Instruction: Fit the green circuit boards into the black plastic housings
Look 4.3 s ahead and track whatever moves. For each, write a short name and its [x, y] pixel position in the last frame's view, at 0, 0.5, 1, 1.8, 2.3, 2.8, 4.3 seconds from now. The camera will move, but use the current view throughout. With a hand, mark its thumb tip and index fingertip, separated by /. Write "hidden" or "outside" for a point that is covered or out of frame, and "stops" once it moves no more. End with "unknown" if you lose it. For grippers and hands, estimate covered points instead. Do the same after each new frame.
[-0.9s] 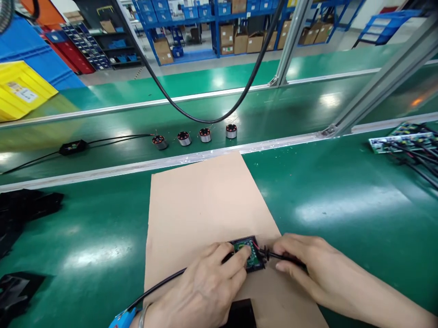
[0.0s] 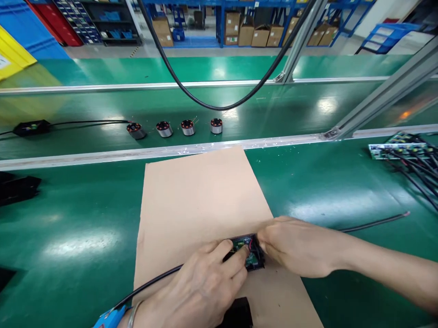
black housing with wired circuit board: [246, 253] [248, 252] [245, 261] [258, 255] [248, 258] [247, 255] [242, 280]
left hand: [227, 282]/[240, 275] [228, 284]/[243, 275] [232, 277]/[255, 253] [239, 278]/[257, 250] [234, 274]/[245, 244] [237, 269]/[246, 257] [206, 280]/[225, 250]
right hand: [268, 243]/[280, 261] [271, 247]/[269, 254] [271, 247]/[259, 248] [270, 249]/[261, 255] [271, 250]/[260, 249] [268, 248]/[257, 252] [262, 272]/[249, 259]

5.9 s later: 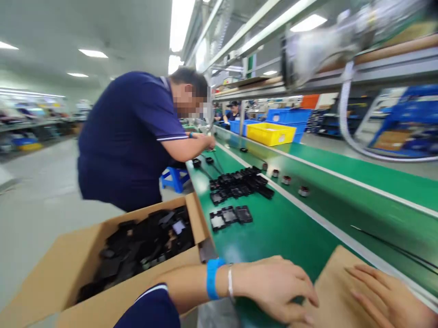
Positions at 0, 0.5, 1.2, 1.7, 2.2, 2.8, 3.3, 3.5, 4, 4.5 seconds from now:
black plastic housing: hidden hidden hidden [144, 216] [361, 298] outside [428, 318] [404, 315] outside [413, 306]
black plastic housing: hidden hidden hidden [150, 217] [364, 323] outside outside outside outside outside
left hand: [314, 326]/[315, 305] [167, 226]/[168, 219] [174, 225]/[173, 220] [149, 215]/[145, 211] outside/[350, 309] outside outside [435, 322]/outside outside [415, 310]/[427, 281]
right hand: [358, 288]/[346, 274] [219, 268]/[214, 269] [220, 265]/[213, 266] [215, 261]/[209, 257] outside/[361, 320] outside outside outside unknown

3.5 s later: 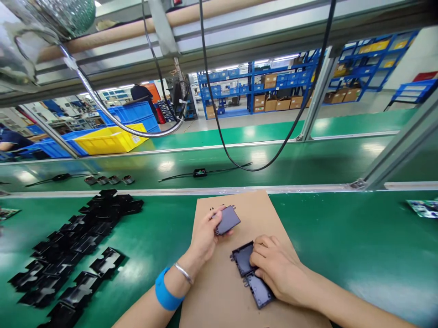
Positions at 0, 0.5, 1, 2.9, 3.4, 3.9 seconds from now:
black plastic housing: [219, 221] [229, 219] [219, 213] [245, 213] stops
black plastic housing: [227, 220] [235, 223] [234, 235] hidden hidden [245, 232]
black plastic housing: [245, 258] [269, 239] [273, 257] hidden hidden [246, 262]
black plastic housing: [260, 289] [300, 253] [308, 267] hidden hidden hidden
stack of wired green circuit board panels: [424, 208] [424, 208] [424, 208] outside [393, 232] [368, 240]
left hand: [223, 214]/[228, 209] [235, 235]/[240, 223] [220, 215]/[216, 195] unknown
right hand: [259, 269]/[256, 271] [286, 234]/[271, 243] [281, 247]/[272, 254] outside outside outside

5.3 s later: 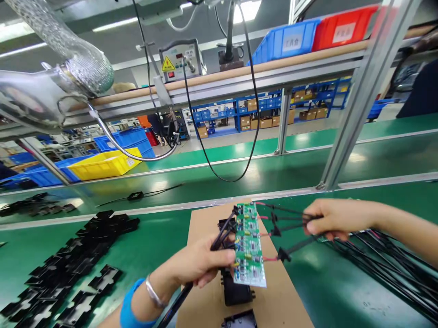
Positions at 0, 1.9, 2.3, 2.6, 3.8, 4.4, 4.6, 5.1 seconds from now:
green circuit board with cables: [246, 211] [263, 242] [250, 232] [225, 224] [228, 224] [225, 229] stops
green circuit board with cables: [248, 228] [263, 258] [254, 258] stops
green circuit board with cables: [249, 247] [267, 274] [258, 271] stops
left hand: [238, 256]/[237, 255] [261, 281]/[256, 289] [220, 252]/[225, 250] [226, 227]/[226, 231] [222, 229]/[226, 216] [220, 232]/[228, 222] [217, 232]/[224, 224] [217, 230]/[220, 236]
right hand: [302, 223]/[312, 230] [269, 269]/[267, 265] [250, 235]/[262, 239] [229, 225]/[235, 227] [234, 221]/[229, 223] [233, 227]/[233, 230] [233, 229]/[234, 231] [229, 229]/[231, 231]

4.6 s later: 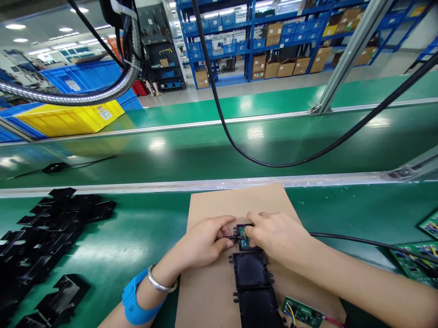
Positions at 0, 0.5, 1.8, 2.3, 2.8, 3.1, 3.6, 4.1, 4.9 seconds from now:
green circuit board with cables: [246, 237] [248, 238] [246, 242] [251, 242] [261, 241] [259, 238] stops
left hand: [231, 243]/[241, 227] [231, 237]/[234, 246] [231, 239]/[235, 243] [239, 242]/[242, 235] [243, 245]/[256, 242] [245, 254]/[263, 245] [243, 256]/[259, 250] [251, 250]/[263, 239] [244, 249]/[257, 245]
right hand: [255, 236]/[257, 240] [250, 237]/[253, 240] [245, 244]/[248, 247] [250, 237]/[247, 232] [261, 240]/[250, 229] [288, 231]/[289, 238] [281, 234]/[270, 237] [279, 241]/[274, 244] [279, 232]/[266, 236]

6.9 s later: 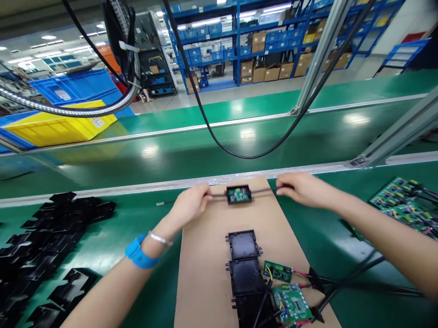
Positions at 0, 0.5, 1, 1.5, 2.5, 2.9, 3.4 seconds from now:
black plastic housing: [239, 194] [196, 164] stops
green circuit board with cables: [239, 194] [196, 164] stops
green circuit board with cables: [278, 271] [275, 270] [254, 237] [239, 238] [238, 244] stops
left hand: [208, 195]/[210, 197] [252, 237]/[249, 226] [257, 239]/[256, 255] [235, 248]/[232, 249] [231, 255]/[238, 233] [231, 256]/[238, 237] [226, 247]/[228, 254]
right hand: [279, 189]/[283, 191] [283, 268]/[287, 270] [273, 234]/[262, 224] [250, 237]/[238, 230] [249, 243]/[248, 249] stops

